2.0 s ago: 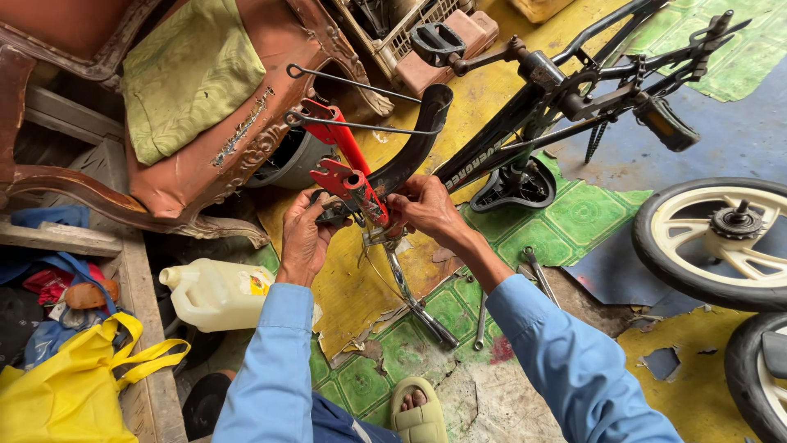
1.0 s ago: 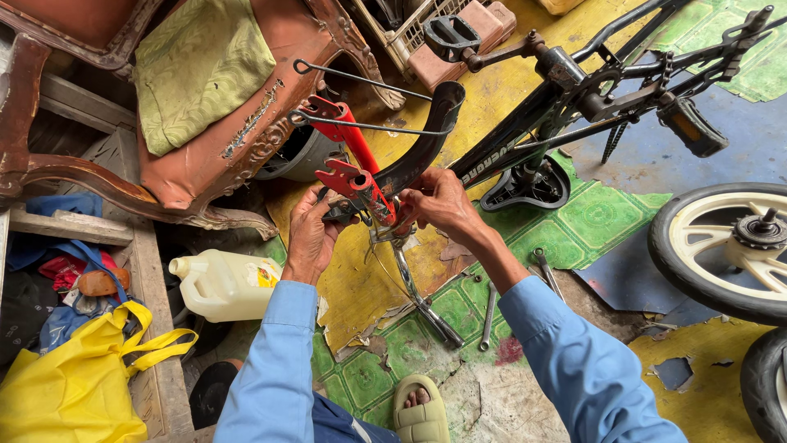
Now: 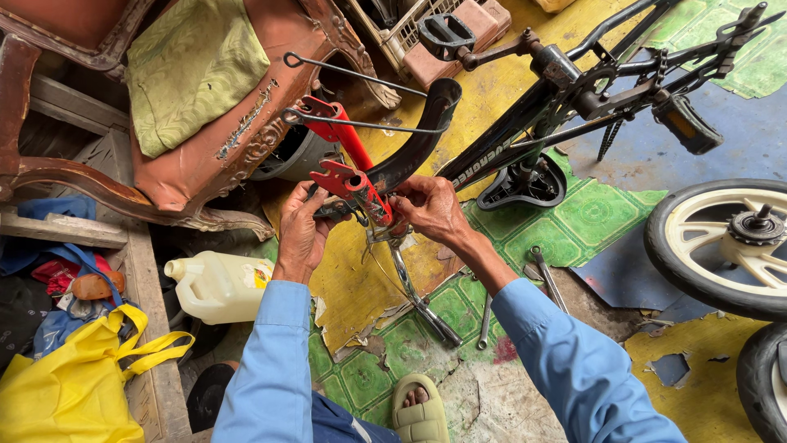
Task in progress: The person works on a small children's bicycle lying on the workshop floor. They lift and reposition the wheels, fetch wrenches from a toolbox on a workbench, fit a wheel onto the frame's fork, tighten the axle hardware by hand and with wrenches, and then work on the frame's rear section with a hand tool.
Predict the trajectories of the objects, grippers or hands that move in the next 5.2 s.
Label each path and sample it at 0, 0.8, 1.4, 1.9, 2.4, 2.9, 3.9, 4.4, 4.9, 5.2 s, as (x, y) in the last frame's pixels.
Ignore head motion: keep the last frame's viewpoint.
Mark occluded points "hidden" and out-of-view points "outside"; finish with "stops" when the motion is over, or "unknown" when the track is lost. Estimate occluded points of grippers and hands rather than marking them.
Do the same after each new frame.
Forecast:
black bicycle fender with wire stays: (408, 158) (409, 157) (409, 157) (410, 156) (412, 157) (420, 161) (429, 164) stops

